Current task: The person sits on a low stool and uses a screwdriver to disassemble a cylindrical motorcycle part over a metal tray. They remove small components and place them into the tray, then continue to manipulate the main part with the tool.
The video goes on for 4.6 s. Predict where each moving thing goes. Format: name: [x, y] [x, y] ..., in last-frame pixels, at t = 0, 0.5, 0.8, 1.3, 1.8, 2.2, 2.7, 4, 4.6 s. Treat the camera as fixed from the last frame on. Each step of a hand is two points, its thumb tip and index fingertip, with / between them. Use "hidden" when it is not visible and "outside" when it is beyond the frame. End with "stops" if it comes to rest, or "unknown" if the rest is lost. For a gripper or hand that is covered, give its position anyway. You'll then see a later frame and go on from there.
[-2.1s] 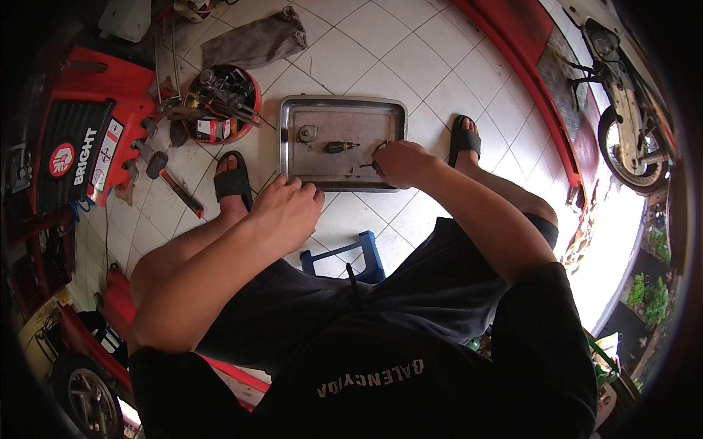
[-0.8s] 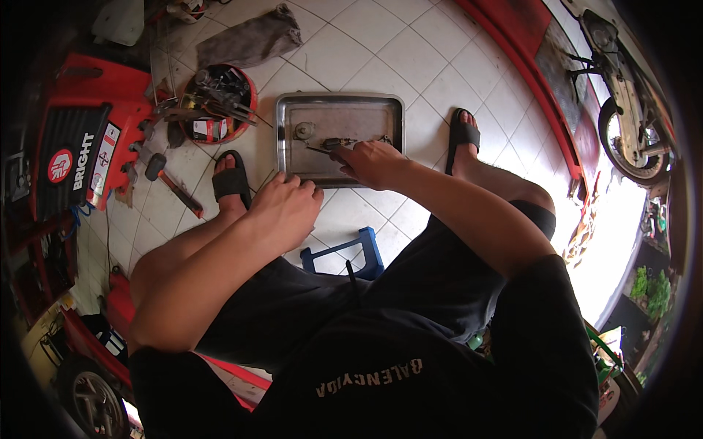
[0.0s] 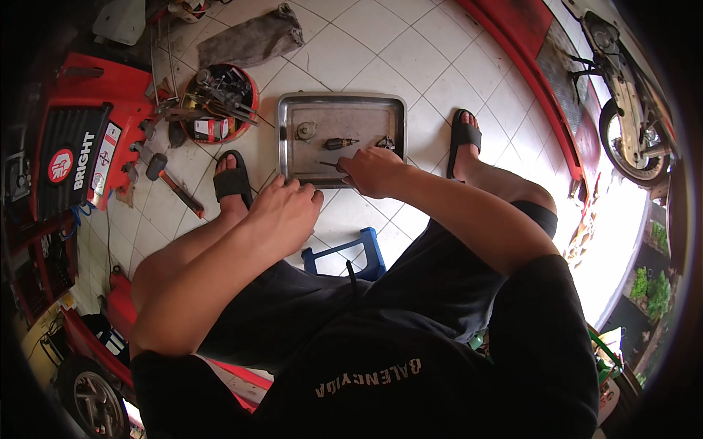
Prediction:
long screwdriver with red handle: [337, 167] [370, 179] [380, 174] [374, 165] [372, 166] [371, 166] [373, 164] [391, 143] [391, 144]
right hand: [351, 180]/[355, 174] [376, 183]/[386, 183] [389, 178]/[396, 177] [386, 173]/[392, 173] [392, 173]/[389, 173] [389, 174]/[388, 174] [387, 173]/[390, 170] [410, 157]/[410, 157] [409, 155]/[409, 154]

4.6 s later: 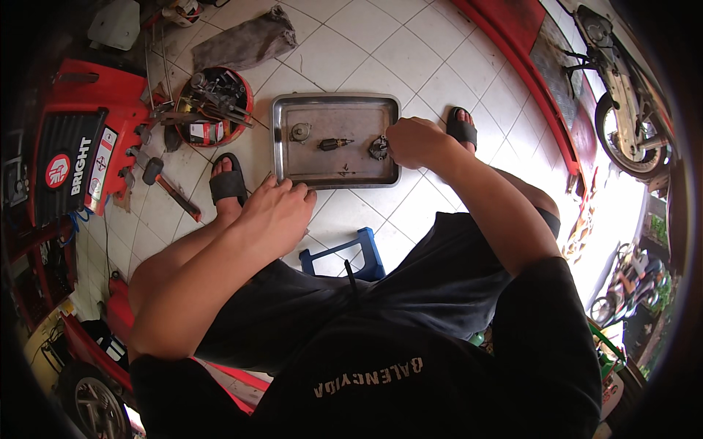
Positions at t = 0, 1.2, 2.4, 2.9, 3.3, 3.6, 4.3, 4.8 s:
long screwdriver with red handle: [386, 143] [375, 149] [367, 170] [368, 169] [369, 170] [368, 170] [361, 169] [358, 171]
right hand: [404, 152]/[403, 152] [399, 158]/[395, 156] [380, 176]/[384, 175] [386, 175]/[384, 175] [387, 177]/[386, 176] [384, 177]/[385, 176] [373, 178]/[376, 174] [364, 183]/[372, 173]

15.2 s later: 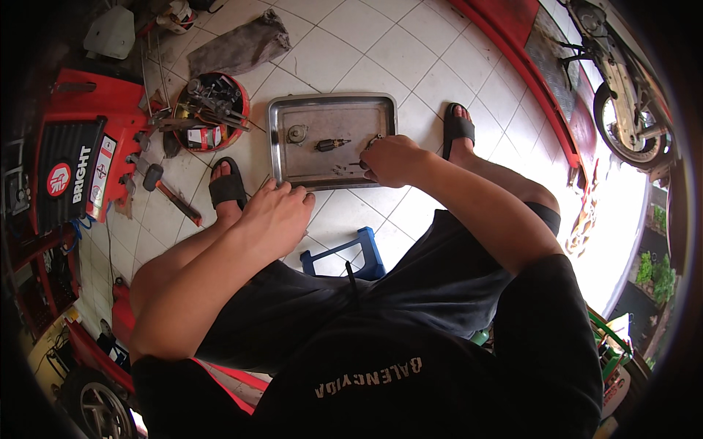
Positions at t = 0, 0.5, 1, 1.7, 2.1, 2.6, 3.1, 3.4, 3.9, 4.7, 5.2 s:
long screwdriver with red handle: [362, 165] [360, 138] [458, 77] [441, 75] [423, 65] [411, 79] [374, 82] [354, 110] [360, 127] [334, 138] [325, 131]
cylindrical motor housing: [297, 134] [297, 134] [297, 134] [297, 134] [297, 134] [294, 138] [292, 142] [250, 163] [252, 158] [253, 148] [253, 129]
motor armature rotor: [331, 144] [331, 144] [331, 144] [331, 144] [331, 144] [331, 144] [331, 144] [331, 144] [331, 144] [328, 143] [341, 120]
left hand: [297, 231]/[303, 201] [296, 232]/[303, 199] [299, 233]/[303, 200] [272, 203]/[268, 185] [283, 166]/[279, 146] [308, 154]/[314, 128] [298, 142]/[294, 130] [235, 143]/[254, 135] [223, 138]/[242, 142] [235, 121]/[251, 125] [233, 99]/[252, 105]
right hand: [368, 174]/[378, 167] [367, 143]/[378, 140] [447, 83]/[420, 60] [403, 89]/[403, 101] [399, 80]/[397, 93] [394, 90]/[392, 112] [367, 99]/[373, 117] [353, 127]/[369, 146] [351, 137]/[358, 151] [330, 143]/[336, 152] [328, 138]/[332, 138]

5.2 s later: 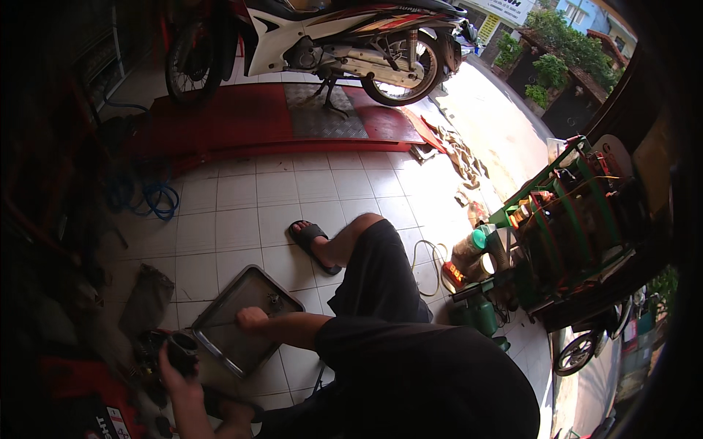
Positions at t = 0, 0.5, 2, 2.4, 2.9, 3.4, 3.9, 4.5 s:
long screwdriver with red handle: [232, 323] [199, 220] [193, 327] [201, 327] [190, 321] [283, 140] [188, 325] [196, 346]
cylindrical motor housing: [182, 353] [163, 340] [185, 332] [187, 333] [193, 328] [184, 364] [194, 333] [198, 327]
motor armature rotor: [219, 313] [169, 274] [169, 311] [166, 320] [172, 312] [191, 187] [169, 315] [172, 318]
left hand: [159, 344]/[171, 341] [143, 336]/[152, 332] [163, 323]/[172, 321] [166, 321]/[176, 319] [172, 318]/[181, 317] [163, 358]/[174, 353] [174, 328]/[183, 323] [180, 316]/[189, 313]
right hand: [237, 325]/[240, 323] [201, 247]/[212, 250] [204, 307]/[209, 296] [201, 304]/[216, 297] [198, 305]/[217, 301] [237, 154]/[249, 190] [198, 303]/[218, 299] [199, 322]/[211, 314]

